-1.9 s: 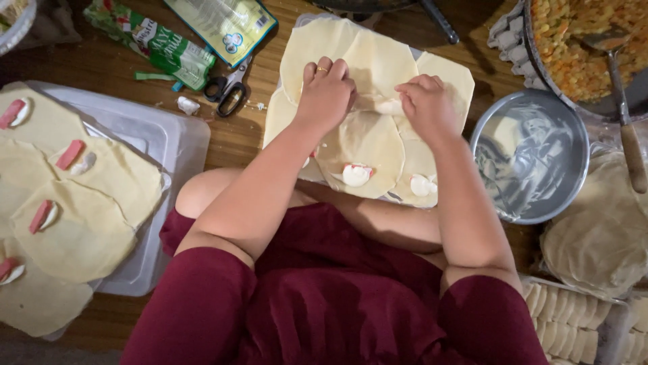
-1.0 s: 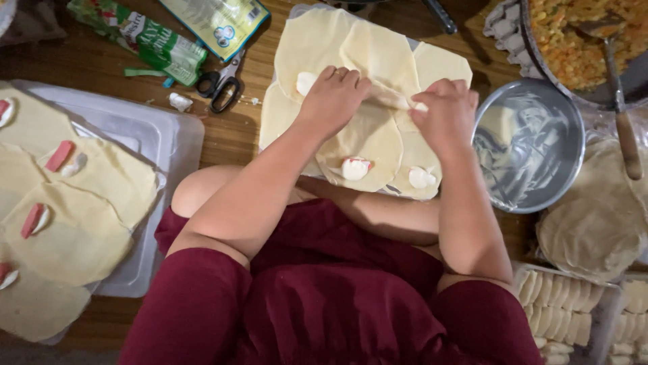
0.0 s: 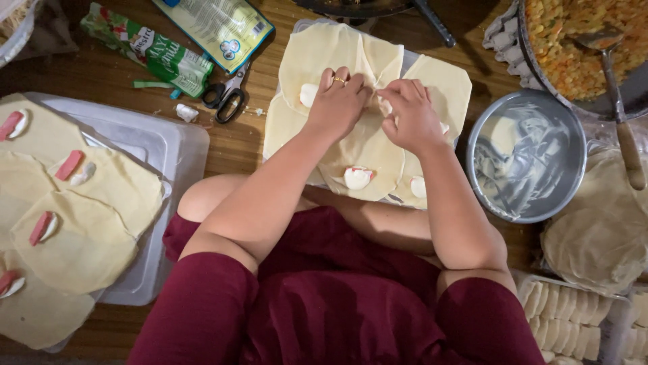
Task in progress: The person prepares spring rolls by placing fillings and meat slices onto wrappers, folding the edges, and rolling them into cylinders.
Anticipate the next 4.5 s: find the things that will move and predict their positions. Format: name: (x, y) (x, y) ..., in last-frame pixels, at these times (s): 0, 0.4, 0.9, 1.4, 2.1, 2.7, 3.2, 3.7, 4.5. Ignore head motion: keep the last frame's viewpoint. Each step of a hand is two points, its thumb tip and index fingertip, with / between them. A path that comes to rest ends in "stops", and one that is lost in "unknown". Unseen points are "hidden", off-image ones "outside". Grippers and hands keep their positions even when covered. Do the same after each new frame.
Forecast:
filled spring roll wrapper: (379, 83) (380, 79) (378, 79) (377, 80) (383, 56) (386, 60) (384, 54) (411, 48) (456, 190)
left hand: (362, 109)/(364, 95) (369, 118)/(384, 90) (358, 108)/(366, 87) (361, 89)/(359, 86) (364, 51)/(369, 45) (364, 62)/(370, 56) (369, 49)/(371, 43) (404, 61)/(412, 37) (378, 171)/(473, 156)
right hand: (387, 116)/(382, 97) (396, 64)/(405, 69) (388, 82)/(393, 78) (378, 107)/(384, 90) (399, 61)/(397, 53) (400, 74)/(400, 61) (406, 55)/(398, 43) (415, 48)/(425, 28) (427, 292)/(493, 211)

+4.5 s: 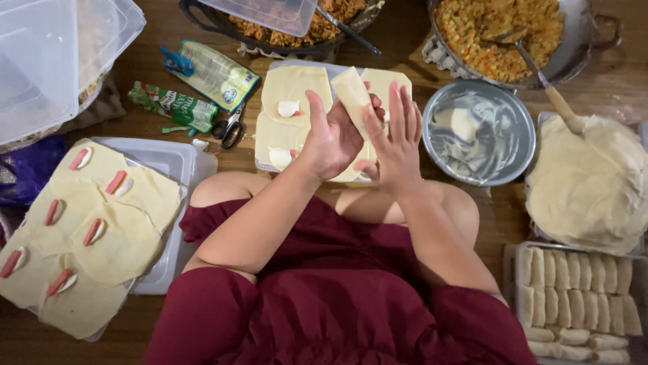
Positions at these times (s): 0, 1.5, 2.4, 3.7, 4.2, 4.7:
filled spring roll wrapper: (353, 99) (630, 361) hidden hidden hidden hidden
filled spring roll wrapper: (349, 170) (349, 170) (343, 150) (350, 148) (345, 147) (344, 150)
left hand: (305, 100)/(366, 84) (310, 142)/(313, 144) (316, 169)/(312, 168) (323, 165)/(326, 160) (321, 152)/(320, 142) (326, 165)/(322, 159)
right hand: (355, 176)/(376, 104) (619, 363)/outside (345, 176)/(347, 175) (363, 174)/(364, 168) (340, 165)/(341, 162) (338, 171)/(336, 155)

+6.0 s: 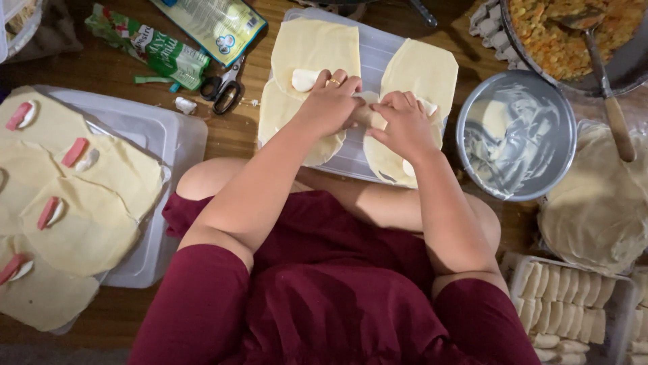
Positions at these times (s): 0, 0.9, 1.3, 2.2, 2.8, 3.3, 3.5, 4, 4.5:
filled spring roll wrapper: (364, 112) (383, 82) (386, 79) (439, 126) (613, 336) (595, 298) (577, 275) hidden hidden
left hand: (346, 110)/(351, 111) (373, 98)/(382, 72) (390, 88)/(398, 60) (393, 108)/(423, 83) (241, 63)/(244, 65) (203, 128)/(203, 115) (187, 112)/(185, 116) (268, 55)/(270, 53) (286, 87)/(278, 84)
right hand: (372, 130)/(372, 109) (383, 94)/(392, 70) (372, 123)/(400, 59) (448, 129)/(447, 113) (606, 332)/(614, 330) (593, 298)/(598, 298) (576, 278)/(578, 285) (551, 191)/(572, 181) (316, 100)/(318, 98)

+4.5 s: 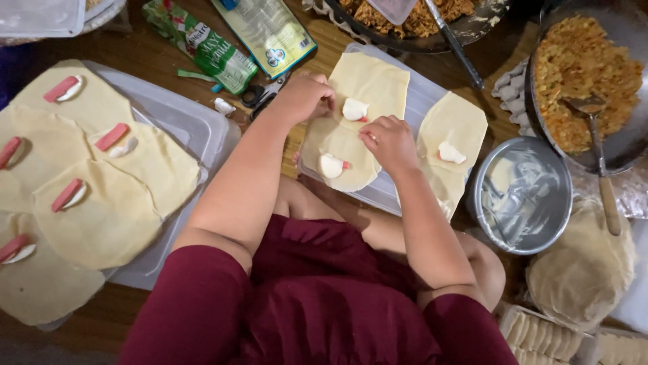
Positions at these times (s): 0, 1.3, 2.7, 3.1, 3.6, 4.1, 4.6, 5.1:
filled spring roll wrapper: (367, 91) (368, 86) (374, 99) (373, 92) (370, 90) (378, 84) (375, 121) (375, 115)
left hand: (335, 116)/(328, 113) (345, 92)/(343, 88) (359, 110)/(357, 104) (349, 109)/(356, 95) (350, 110)/(354, 94) (368, 96)/(372, 84) (360, 126)/(364, 122) (365, 101)/(353, 99)
right hand: (362, 134)/(365, 133) (375, 106)/(378, 103) (390, 131)/(394, 129) (369, 111)/(369, 108) (362, 110)/(368, 99) (385, 103)/(387, 92) (383, 142)/(388, 128) (408, 113)/(408, 109)

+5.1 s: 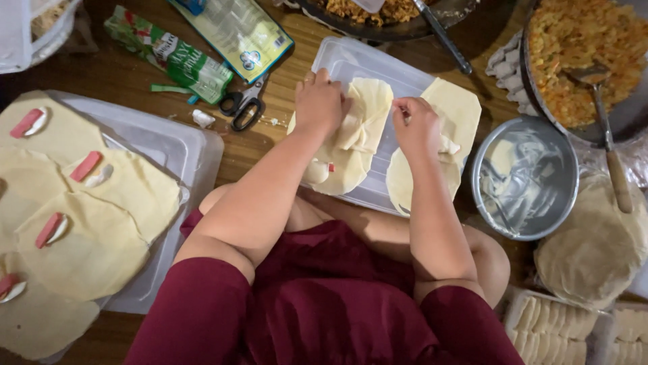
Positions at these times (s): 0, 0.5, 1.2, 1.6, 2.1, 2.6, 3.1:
filled spring roll wrapper: (362, 115) (363, 118) (366, 116) (368, 107) (373, 99) (379, 86) (396, 82)
left hand: (351, 102)/(338, 100) (350, 117)/(346, 113) (358, 120)/(352, 110) (353, 111)/(351, 104) (362, 99)/(358, 97) (368, 79)/(369, 72) (384, 95)/(390, 70)
right hand: (397, 110)/(397, 106) (382, 138)/(381, 121) (377, 134)/(382, 127) (381, 127)/(381, 116) (379, 119)/(379, 97) (398, 86)/(395, 77) (399, 79)/(409, 58)

